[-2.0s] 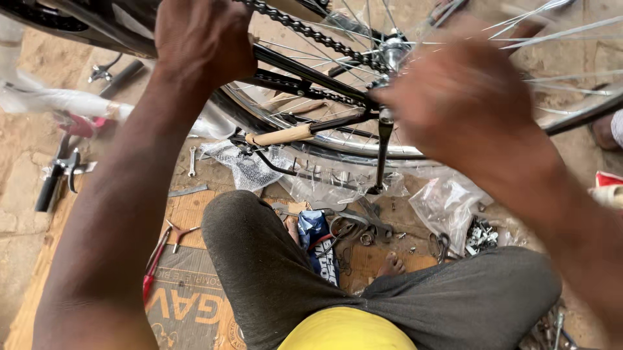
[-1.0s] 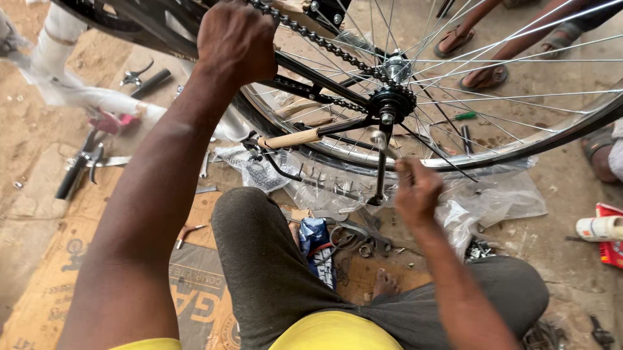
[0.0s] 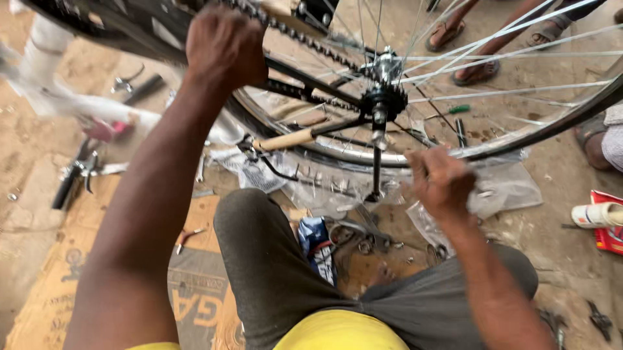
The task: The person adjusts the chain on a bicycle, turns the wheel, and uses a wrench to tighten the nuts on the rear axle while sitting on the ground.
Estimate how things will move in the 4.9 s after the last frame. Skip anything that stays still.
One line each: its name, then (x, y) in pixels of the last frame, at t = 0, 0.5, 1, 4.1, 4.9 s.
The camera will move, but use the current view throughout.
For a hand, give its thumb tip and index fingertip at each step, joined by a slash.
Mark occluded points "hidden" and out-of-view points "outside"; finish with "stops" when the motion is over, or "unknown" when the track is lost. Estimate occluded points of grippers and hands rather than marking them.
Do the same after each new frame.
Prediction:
silver socket wrench: (442, 130) (485, 109) (412, 152) (434, 160) (425, 173)
bicycle chain: (311, 44) (311, 44) (311, 44) hidden (250, 97)
right hand: (408, 152)/(417, 158) (409, 128)/(445, 131) (405, 149)/(416, 153) (417, 154)/(423, 148) (416, 185)/(432, 164)

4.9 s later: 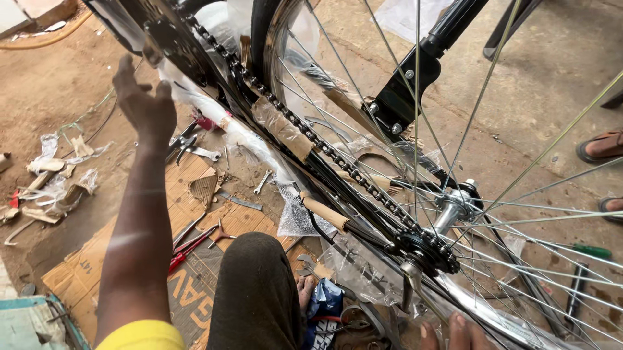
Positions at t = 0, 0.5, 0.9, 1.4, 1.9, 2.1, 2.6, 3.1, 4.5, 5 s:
silver socket wrench: (443, 316) (444, 328) (443, 321) (432, 315) (433, 323) (436, 317) (437, 311) (429, 327) (438, 315) (420, 321)
spoked rear bicycle wheel: (453, 209) (449, 211) (441, 203) (423, 209) (432, 199) (437, 199) (439, 193) (437, 200) (439, 211) (457, 227)
black crank and chainring: (180, 47) (201, 58) (203, 57) (198, 52) (197, 48) (203, 51) (220, 45) (213, 50) (182, 44) (162, 48)
bicycle chain: (316, 141) (340, 126) (346, 104) (341, 107) (344, 109) (350, 99) (362, 103) (363, 123) (306, 112) (288, 142)
left hand: (161, 85)/(133, 61) (222, 119)/(208, 119) (224, 125)/(217, 123) (161, 46)/(161, 55) (228, 115)/(231, 120) (230, 116)/(223, 116) (226, 104)/(214, 105) (223, 108)/(219, 108) (223, 122)/(219, 126) (194, 110)/(182, 115)
right hand: (426, 321)/(456, 313) (423, 326)/(453, 320) (416, 306)/(440, 300) (410, 300)/(432, 294) (409, 299)/(428, 294) (413, 297)/(432, 293) (416, 295)/(433, 292) (401, 304)/(424, 300) (429, 335)/(447, 309) (419, 317)/(435, 296)

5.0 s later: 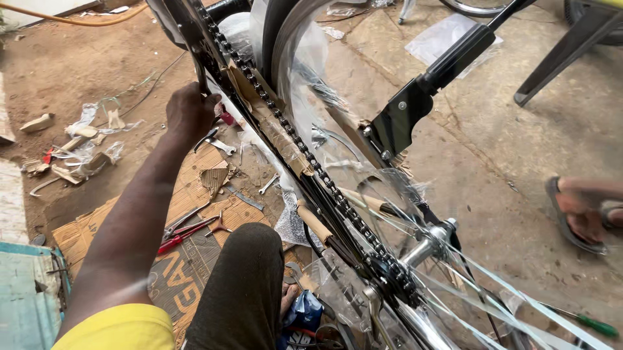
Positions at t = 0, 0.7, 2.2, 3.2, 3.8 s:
silver socket wrench: (382, 332) (389, 334) (412, 334) (419, 305) (424, 341)
spoked rear bicycle wheel: (428, 245) (425, 239) (431, 238) (457, 239) (447, 256)
black crank and chainring: (200, 39) (198, 38) (252, 43) (255, 43) (226, 64)
bicycle chain: (297, 141) (301, 140) (348, 136) (350, 135) (326, 145)
left hand: (217, 96)/(206, 99) (212, 91)/(199, 92) (180, 2)/(183, 14) outside (218, 90)/(220, 87)
right hand: (383, 330)/(401, 312) (379, 332)/(400, 316) (397, 335)/(421, 326) (479, 240)/(494, 244) (473, 257)/(488, 258)

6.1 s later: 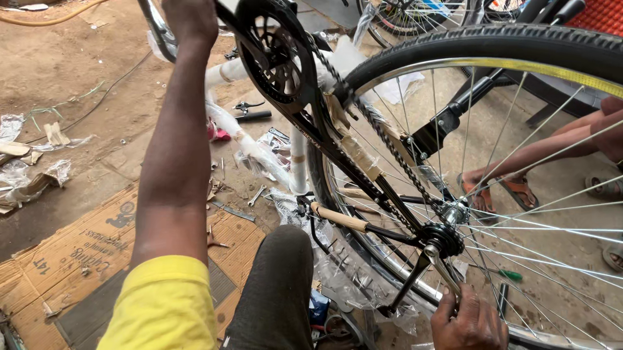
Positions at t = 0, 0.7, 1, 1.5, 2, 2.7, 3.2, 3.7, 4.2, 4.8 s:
silver socket wrench: (458, 294) (461, 289) (467, 288) (466, 290) (467, 291) (464, 302) (470, 306) (458, 302) (454, 295) (462, 311)
spoked rear bicycle wheel: (453, 216) (458, 209) (458, 209) (458, 209) (458, 209) (458, 209) (458, 209) (448, 207) stops
black crank and chainring: (273, 53) (287, 56) (290, 57) (289, 52) (289, 52) (277, 58) (276, 50) (268, 56) stops
left hand: outside/(201, 4) (318, 19)/(301, 29) (317, 22)/(303, 32) (310, 16)/(299, 35) (307, 20)/(302, 37) (218, 33)/(227, 9) (244, 93)/(243, 83) (338, 97)/(329, 75) (342, 90)/(333, 60) (341, 107)/(335, 75)
right hand: (450, 294)/(465, 286) (454, 297)/(467, 286) (461, 295)/(474, 287) (469, 297)/(479, 289) (467, 284)/(471, 286) (449, 282)/(459, 278) (446, 283)/(459, 279) (442, 285)/(455, 281) (448, 302)/(460, 296) (490, 344)/(491, 339)

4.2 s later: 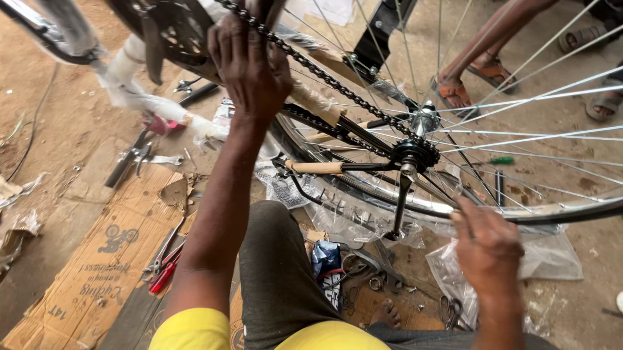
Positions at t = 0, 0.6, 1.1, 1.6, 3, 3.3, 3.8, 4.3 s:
silver socket wrench: (458, 206) (471, 220) (476, 209) (481, 213) (369, 189) (385, 205) (346, 271) (344, 269)
black kickstand: (400, 208) (400, 208) (400, 208) (400, 208) (400, 208) (400, 208) (400, 208) (406, 184)
left hand: (275, 39)/(248, 6) (280, 58)/(257, 23) (295, 72)/(310, 51) (289, 84)/(280, 89) (295, 93)/(306, 59) (344, 139)/(339, 128) (393, 167)/(405, 154) (400, 188)/(398, 163)
right hand: (455, 213)/(464, 203) (504, 236)/(503, 230) (523, 228)/(527, 223) (545, 233)/(543, 227) (317, 209)/(318, 208) (386, 242)/(392, 242) (352, 277)/(352, 271) (416, 179)/(392, 168)

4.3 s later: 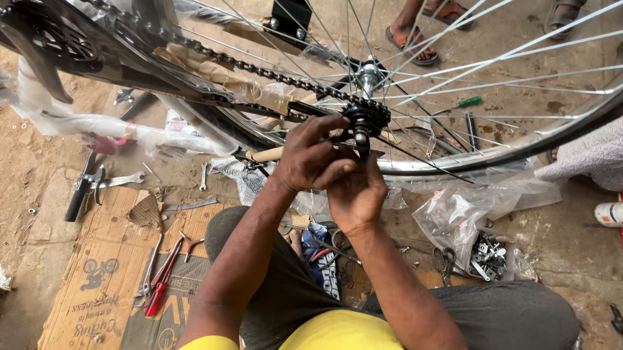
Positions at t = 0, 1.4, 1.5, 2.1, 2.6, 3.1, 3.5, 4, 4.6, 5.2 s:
black kickstand: (363, 160) (355, 176) (356, 176) (351, 180) (342, 178) (352, 185) hidden hidden hidden (345, 166)
thin black mudguard stay: (423, 159) (423, 159) (423, 159) (417, 169) (411, 178) (419, 176) (412, 178) (383, 181) (392, 177) (402, 172)
silver axle nut: (361, 138) (382, 165) (387, 164) hidden hidden hidden hidden (385, 167) hidden hidden
left hand: (358, 166)/(350, 141) (339, 146)/(357, 161) (340, 148)/(358, 160) (340, 147)/(342, 133) (327, 142)/(339, 118) (347, 153)/(350, 112) (356, 128)/(352, 115) unknown
right hand: (375, 152)/(348, 146) (370, 144)/(379, 138) (369, 139)/(381, 134) (362, 139)/(385, 153) (361, 159)/(362, 137) (359, 152)/(363, 128) (365, 174)/(364, 166) (364, 160)/(363, 152) (384, 138)/(379, 143) (377, 121)/(372, 129)

